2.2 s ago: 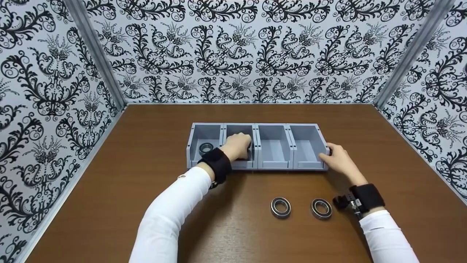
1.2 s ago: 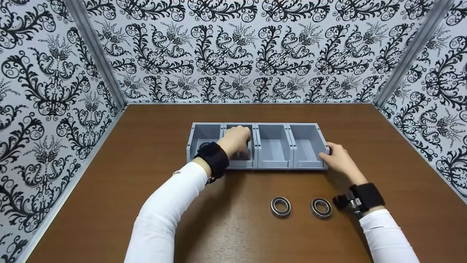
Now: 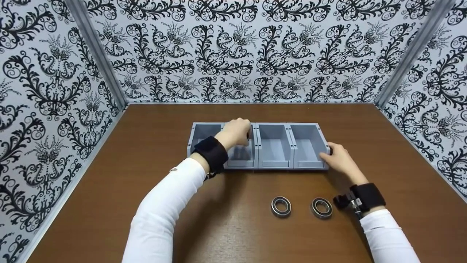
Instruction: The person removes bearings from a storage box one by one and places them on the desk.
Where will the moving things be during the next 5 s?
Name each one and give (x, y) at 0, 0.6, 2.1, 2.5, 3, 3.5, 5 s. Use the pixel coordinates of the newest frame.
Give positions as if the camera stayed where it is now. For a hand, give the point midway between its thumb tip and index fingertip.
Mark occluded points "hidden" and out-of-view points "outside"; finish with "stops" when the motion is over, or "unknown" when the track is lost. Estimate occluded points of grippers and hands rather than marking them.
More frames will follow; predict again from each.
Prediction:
steel ball bearing: (247, 135) (247, 135) (245, 139) (246, 142) (247, 147) (247, 153) (246, 170)
left hand: (247, 143) (246, 142) (245, 145) (247, 148) (248, 154) (249, 159) (248, 177)

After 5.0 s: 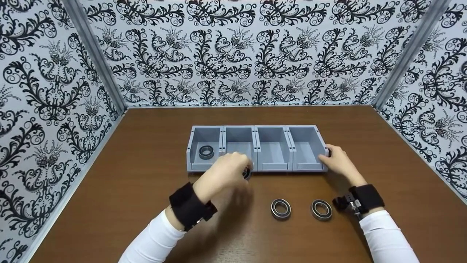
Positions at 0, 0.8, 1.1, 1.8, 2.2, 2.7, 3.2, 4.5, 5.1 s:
steel ball bearing: (245, 172) (246, 182) (246, 188) (246, 197) (246, 202) (245, 205) (245, 207) stops
left hand: (247, 179) (249, 189) (248, 193) (249, 204) (249, 210) (248, 212) (248, 214) stops

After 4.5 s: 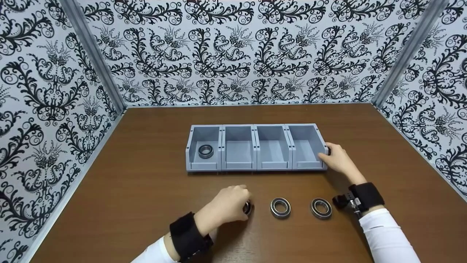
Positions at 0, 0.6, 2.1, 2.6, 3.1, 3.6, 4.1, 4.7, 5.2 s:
left hand: (247, 214) (247, 215) (248, 215) (246, 213) (243, 206) (234, 190) (226, 179) (222, 166) (217, 158)

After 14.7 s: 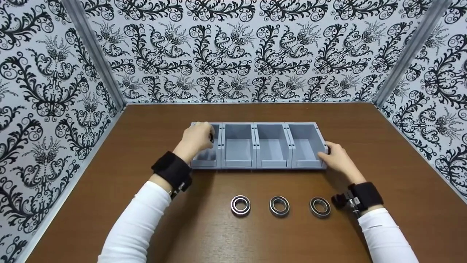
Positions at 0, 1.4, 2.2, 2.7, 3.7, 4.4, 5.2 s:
steel ball bearing: (211, 137) (208, 144) (205, 151) (204, 155) (199, 167) (201, 179) (203, 190)
left hand: (212, 143) (210, 147) (208, 155) (208, 159) (203, 171) (205, 185) (208, 195)

